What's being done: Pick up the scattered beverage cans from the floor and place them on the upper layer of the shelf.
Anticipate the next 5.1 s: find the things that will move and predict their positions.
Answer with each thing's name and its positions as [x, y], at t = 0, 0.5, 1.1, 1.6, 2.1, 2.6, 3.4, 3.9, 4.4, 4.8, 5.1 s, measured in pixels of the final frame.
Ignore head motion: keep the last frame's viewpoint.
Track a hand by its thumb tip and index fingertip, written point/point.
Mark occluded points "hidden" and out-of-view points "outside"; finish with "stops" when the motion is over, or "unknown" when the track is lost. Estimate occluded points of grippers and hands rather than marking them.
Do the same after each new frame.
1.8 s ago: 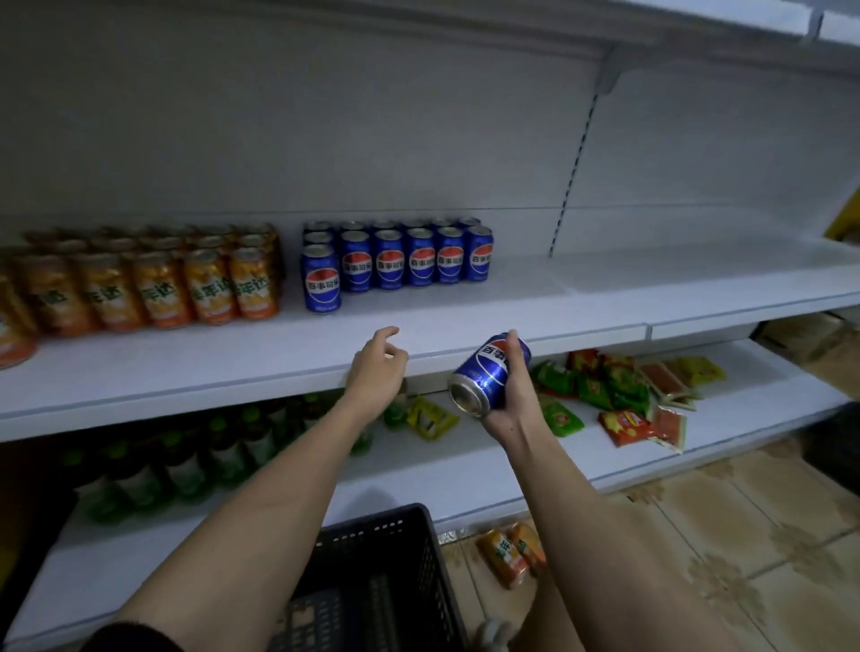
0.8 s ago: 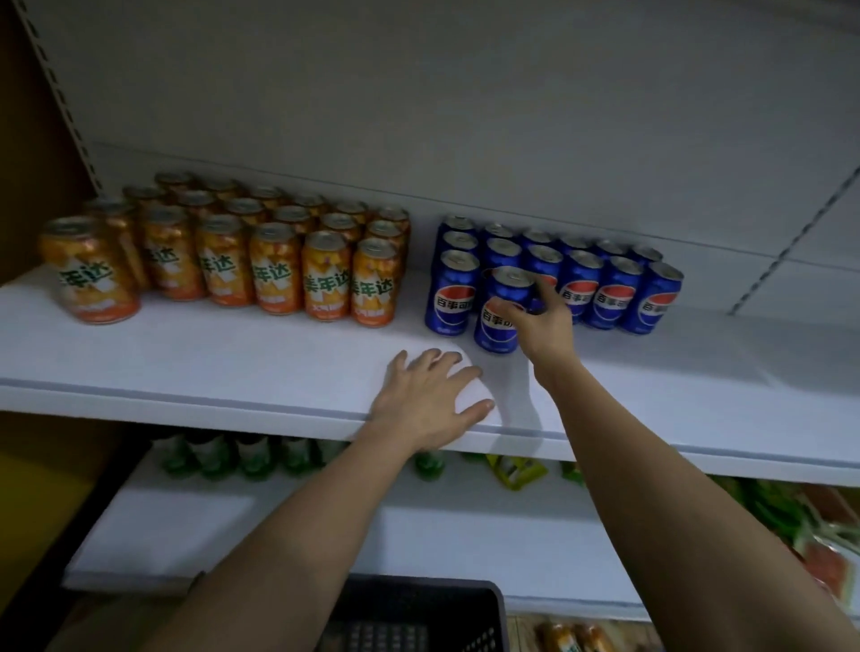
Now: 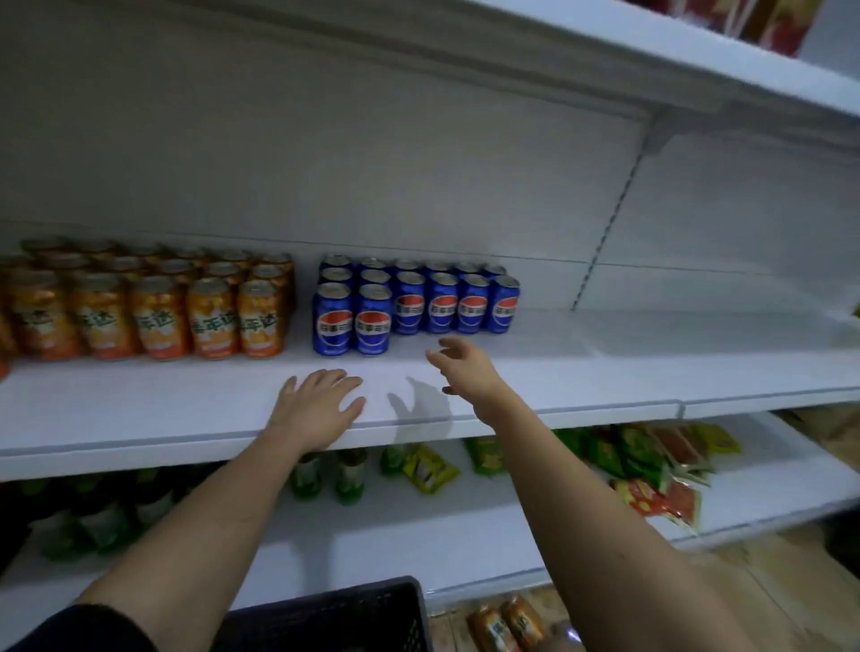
blue Pepsi can: hidden [593, 642] [593, 642] [586, 641] [610, 605] [611, 507] [425, 341] [414, 318] stops
left hand: [359, 395]/[357, 375] [570, 431]/[572, 434] [610, 569]/[605, 577] [582, 624]/[578, 621] [575, 591]/[570, 587] [521, 479]/[520, 466] [381, 423]/[365, 375] [379, 425]/[364, 374] [380, 426]/[363, 376] [378, 426]/[362, 385] [492, 491]/[500, 478]
right hand: [428, 351]/[440, 342] [623, 427]/[612, 431] [637, 603]/[640, 607] [596, 628]/outside [618, 600]/[603, 601] [618, 478]/[592, 481] [415, 329]/[438, 315] [404, 315]/[430, 293] [426, 338]/[456, 322] [580, 442]/[570, 434] [637, 548]/[623, 541]

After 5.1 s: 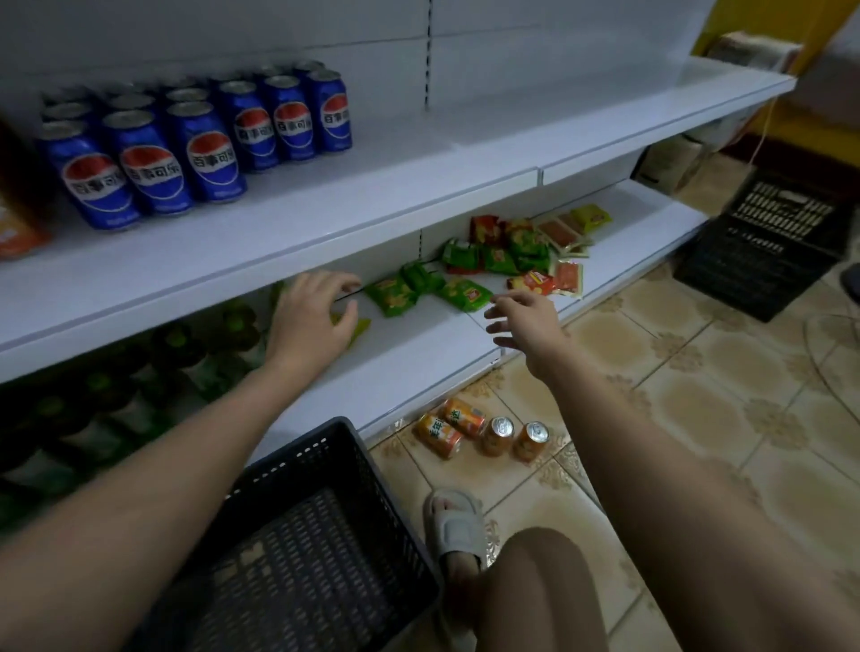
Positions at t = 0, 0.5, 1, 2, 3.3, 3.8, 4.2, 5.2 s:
orange Mirinda can: [438, 434] [438, 434] [430, 428] [292, 354] outside outside stops
left hand: [352, 301]/[358, 287] [433, 407]/[431, 420] [419, 440]/[426, 441] [200, 357]/[218, 351] outside outside outside [429, 389]/[431, 401]
right hand: [501, 302]/[491, 303] [448, 417]/[458, 416] [436, 439]/[445, 423] [248, 376]/[297, 324] outside outside outside [459, 411]/[466, 419]

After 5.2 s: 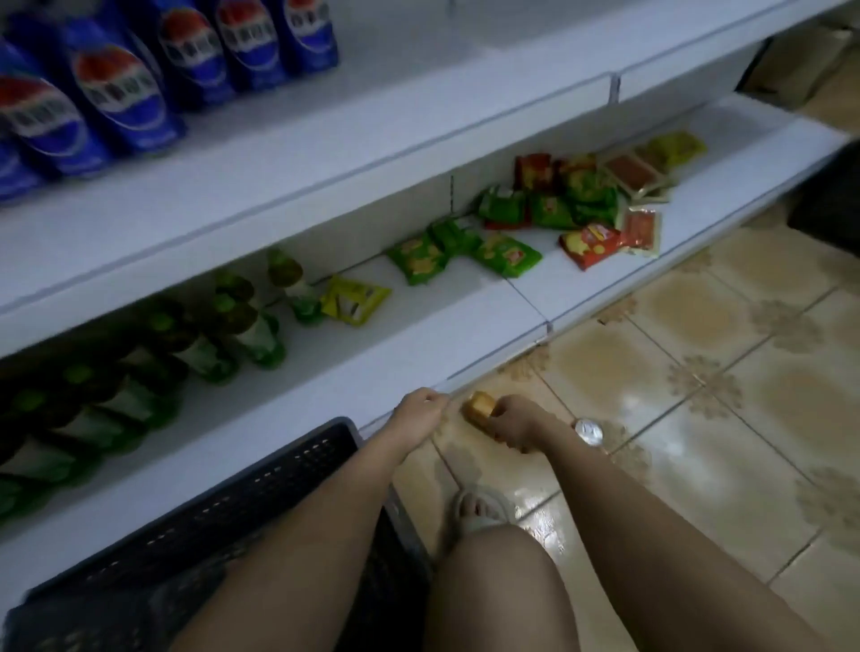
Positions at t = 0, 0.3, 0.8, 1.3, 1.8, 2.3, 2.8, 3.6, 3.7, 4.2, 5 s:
orange Mirinda can: [481, 410] [485, 405] [479, 411] [435, 406] [88, 435] outside outside outside outside outside outside
left hand: [447, 396]/[449, 410] [466, 419]/[472, 426] [463, 427]/[470, 434] [398, 403]/[407, 407] [23, 401]/[69, 379] outside outside outside outside outside [388, 285]/[405, 318]
right hand: [486, 422]/[495, 431] [474, 420]/[486, 407] [489, 421]/[483, 393] [408, 412]/[433, 379] outside/[70, 375] outside outside outside outside outside [450, 280]/[458, 302]

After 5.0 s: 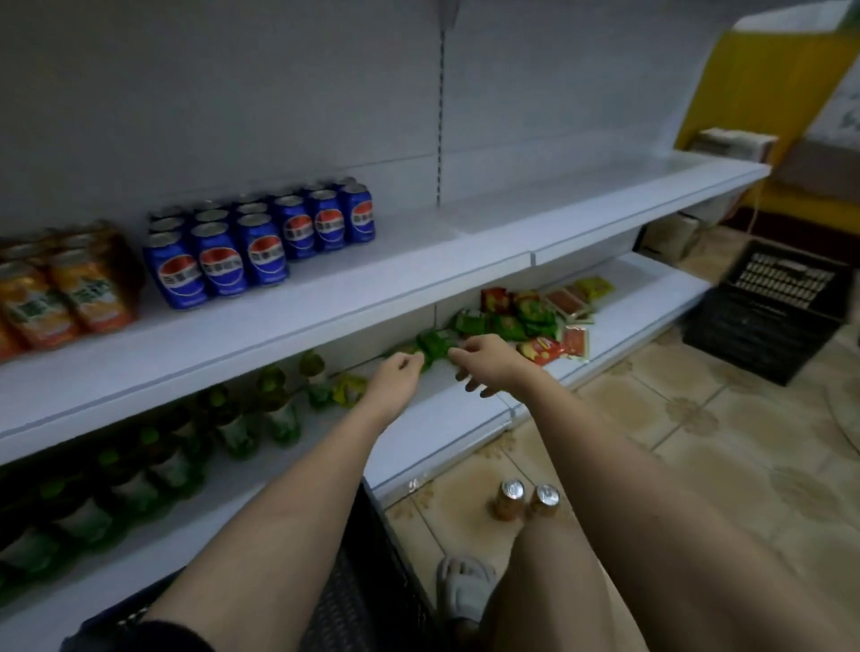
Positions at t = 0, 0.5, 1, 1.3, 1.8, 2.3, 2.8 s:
orange Mirinda can: [509, 499] [509, 499] [509, 496] [504, 476] [416, 395] [202, 349] outside
left hand: [420, 352]/[425, 372] [483, 458]/[486, 465] [496, 489]/[497, 494] [479, 466]/[478, 469] [343, 385]/[343, 386] [65, 428]/[56, 406] outside
right hand: [451, 349]/[454, 363] [505, 476]/[523, 468] [500, 502]/[512, 486] [495, 482]/[517, 467] [417, 379]/[422, 373] [164, 314]/[212, 326] outside

